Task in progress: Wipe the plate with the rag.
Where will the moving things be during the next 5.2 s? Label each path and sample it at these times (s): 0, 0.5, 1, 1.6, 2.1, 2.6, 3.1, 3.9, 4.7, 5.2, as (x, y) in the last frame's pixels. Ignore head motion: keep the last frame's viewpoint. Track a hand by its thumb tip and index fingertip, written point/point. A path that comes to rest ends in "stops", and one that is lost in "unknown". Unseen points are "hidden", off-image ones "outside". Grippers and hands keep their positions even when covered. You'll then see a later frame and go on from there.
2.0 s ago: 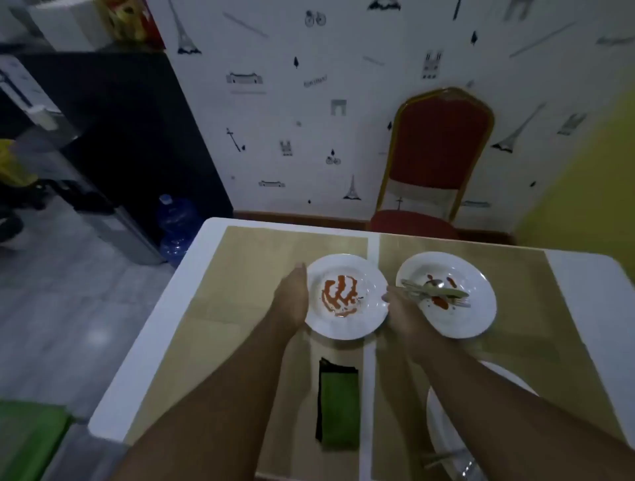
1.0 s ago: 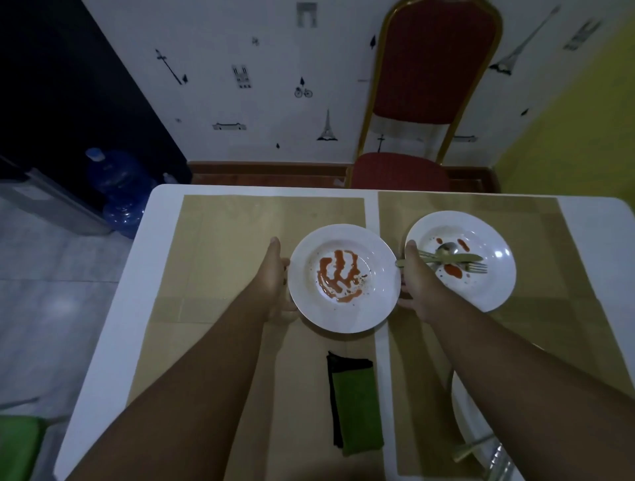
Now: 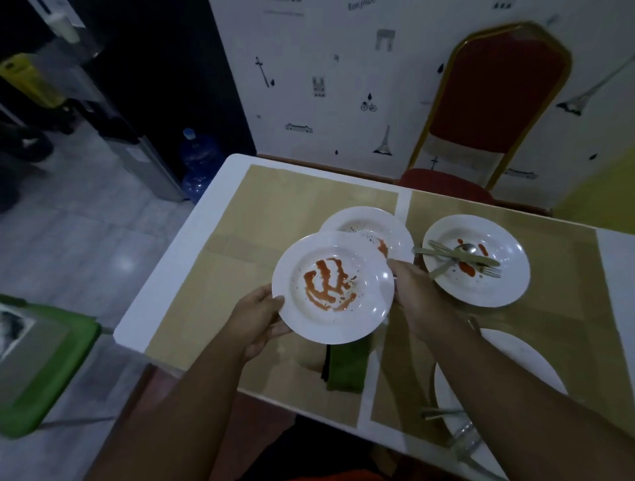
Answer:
white deep plate: (332, 288) (278, 291) (278, 300) (304, 316) (311, 309) (337, 314) (336, 309) (320, 288) (344, 289) (325, 281)
green and black rag: (346, 365) (344, 339) (367, 322) (324, 313) (295, 330) (322, 285) (307, 298) (328, 325) (297, 283) (305, 304)
left hand: (285, 300)/(288, 290) (235, 314)/(238, 302) (237, 322)/(239, 311) (251, 332)/(258, 318) (255, 319)/(263, 307) (277, 322)/(289, 310) (271, 315)/(283, 305) (259, 295)/(269, 286) (280, 293)/(292, 283) (265, 283)/(276, 274)
right hand: (384, 261)/(383, 265) (312, 353)/(341, 321) (360, 344)/(353, 314) (325, 341)/(311, 311) (302, 352)/(279, 324) (313, 309)/(308, 271) (320, 330)/(288, 290) (334, 340)/(309, 317) (305, 300)/(284, 275) (315, 324)/(287, 306)

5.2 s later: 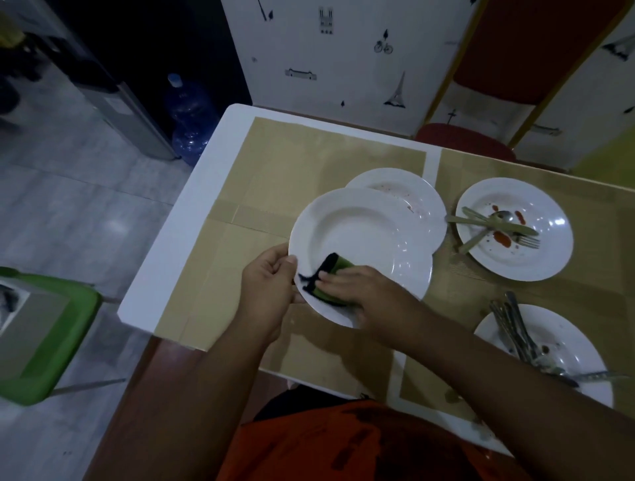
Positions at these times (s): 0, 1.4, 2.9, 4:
white deep plate: (360, 257) (359, 239) (368, 263) (371, 253)
green and black rag: (329, 279) (339, 273) (333, 275) (360, 227)
left hand: (291, 260)/(303, 249) (292, 251)/(302, 239) (300, 260)/(313, 251) (305, 258)/(317, 249)
right hand: (348, 305)/(316, 284) (349, 320)/(322, 267) (340, 303)/(315, 269) (369, 257)/(349, 210)

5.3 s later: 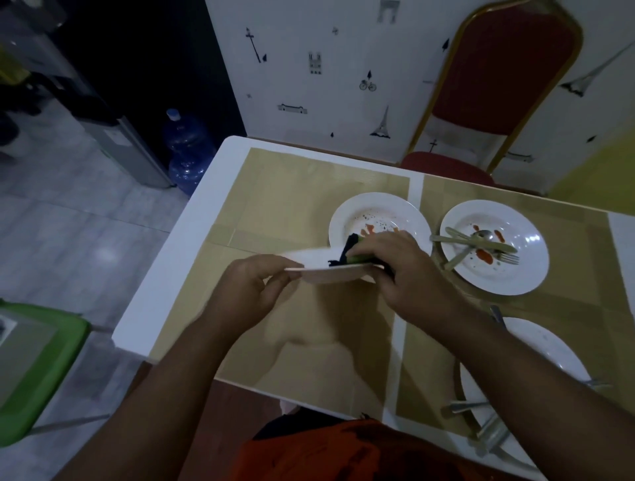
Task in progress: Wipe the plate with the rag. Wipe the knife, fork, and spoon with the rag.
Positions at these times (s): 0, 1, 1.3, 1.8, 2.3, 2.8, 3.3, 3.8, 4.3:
white deep plate: (327, 265) (353, 290) (341, 295) (348, 316) (260, 260) (217, 287) (225, 293) stops
green and black rag: (355, 254) (339, 308) (358, 333) (314, 283) (303, 287) (315, 311) (309, 316) (313, 314) (439, 347)
left hand: (291, 272)/(300, 267) (292, 286)/(316, 286) (278, 288)/(303, 289) (289, 287)/(306, 285) (244, 284)/(254, 266) (220, 343)/(235, 312) (254, 354)/(248, 321) (272, 339)/(267, 303) (401, 351)/(403, 315)
right hand: (375, 269)/(349, 251) (306, 338)/(292, 320) (358, 353)/(324, 331) (335, 294)/(309, 261) (324, 286)/(300, 257) (331, 312)/(318, 292) (316, 333)/(308, 295) (325, 316)/(311, 287) (447, 368)/(444, 325)

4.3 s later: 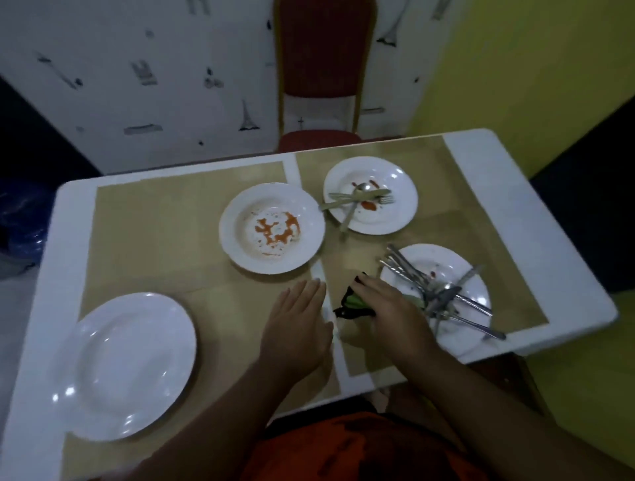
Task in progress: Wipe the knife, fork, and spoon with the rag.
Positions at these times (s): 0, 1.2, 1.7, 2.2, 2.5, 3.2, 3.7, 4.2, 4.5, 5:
green and black rag: (357, 303) (455, 291) (459, 272) (453, 272) (423, 292) (294, 336) (271, 337) (275, 338) (326, 312) (453, 306)
steel table knife: hidden (462, 326) (443, 332) (439, 325) (417, 338) (262, 341) (234, 332) (233, 342) stops
left hand: (330, 322)/(321, 289) (435, 333)/(449, 338) (429, 340)/(438, 337) (423, 337)/(436, 335) (413, 327)/(420, 326) (263, 355)/(267, 355) (246, 381)/(238, 347) (247, 381)/(239, 349) (303, 337)/(295, 299) (427, 328)/(421, 317)
right hand: (369, 317)/(355, 281) (478, 313)/(449, 286) (478, 294)/(455, 262) (473, 288)/(449, 259) (449, 316)/(416, 290) (315, 346)/(287, 325) (289, 345)/(257, 323) (294, 345)/(265, 326) (355, 322)/(323, 296) (475, 328)/(453, 289)

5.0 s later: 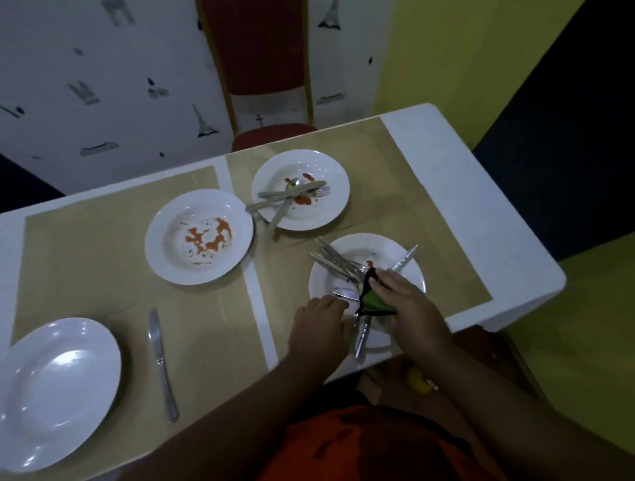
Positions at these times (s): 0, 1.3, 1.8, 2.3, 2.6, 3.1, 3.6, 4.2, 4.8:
green and black rag: (374, 296) (363, 284) (390, 267) (360, 273) (381, 261) (337, 264) (206, 333) (212, 331) (243, 321)
steel fork: hidden (335, 321) (340, 315) (339, 311) (321, 302) (293, 293) (189, 340) (185, 331) (191, 348)
left hand: (347, 321)/(345, 311) (328, 328)/(339, 328) (330, 334)/(344, 330) (331, 325)/(347, 323) (311, 309)/(325, 316) (282, 315)/(295, 312) (187, 364)/(195, 354) (196, 376)/(183, 335) (239, 357)/(226, 309)
right hand: (399, 315)/(372, 279) (391, 300)/(365, 268) (403, 284)/(396, 246) (382, 292)/(354, 269) (399, 280)/(384, 242) (357, 279)/(331, 246) (233, 340)/(196, 321) (216, 357)/(199, 328) (258, 330)/(232, 306)

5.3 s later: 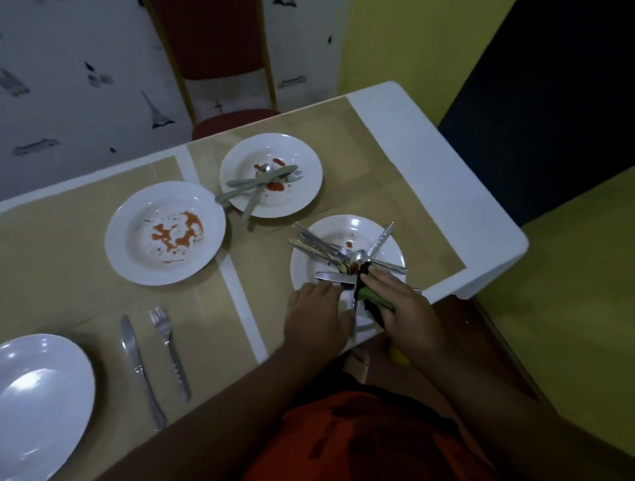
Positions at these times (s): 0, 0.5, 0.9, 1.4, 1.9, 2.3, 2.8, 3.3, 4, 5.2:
green and black rag: (372, 296) (387, 277) (360, 273) (342, 264) (328, 258) (320, 259) (349, 246) (336, 267) (323, 273) (241, 304)
steel spoon: (356, 296) (355, 282) (355, 291) (333, 288) (319, 289) (312, 287) (321, 289) (322, 291) hidden (209, 341)
left hand: (350, 314)/(340, 294) (349, 295)/(350, 309) (351, 298)/(365, 301) (326, 292)/(340, 298) (312, 294)/(323, 302) (310, 290)/(320, 299) (306, 296)/(321, 304) (315, 300)/(329, 305) (303, 292)/(318, 304) (224, 353)/(207, 329)
right hand: (384, 305)/(364, 272) (392, 282)/(380, 253) (361, 288)/(351, 267) (353, 277)/(337, 259) (338, 276)/(322, 265) (334, 289)/(316, 258) (369, 251)/(351, 221) (362, 281)/(333, 246) (352, 297)/(316, 270) (250, 327)/(228, 295)

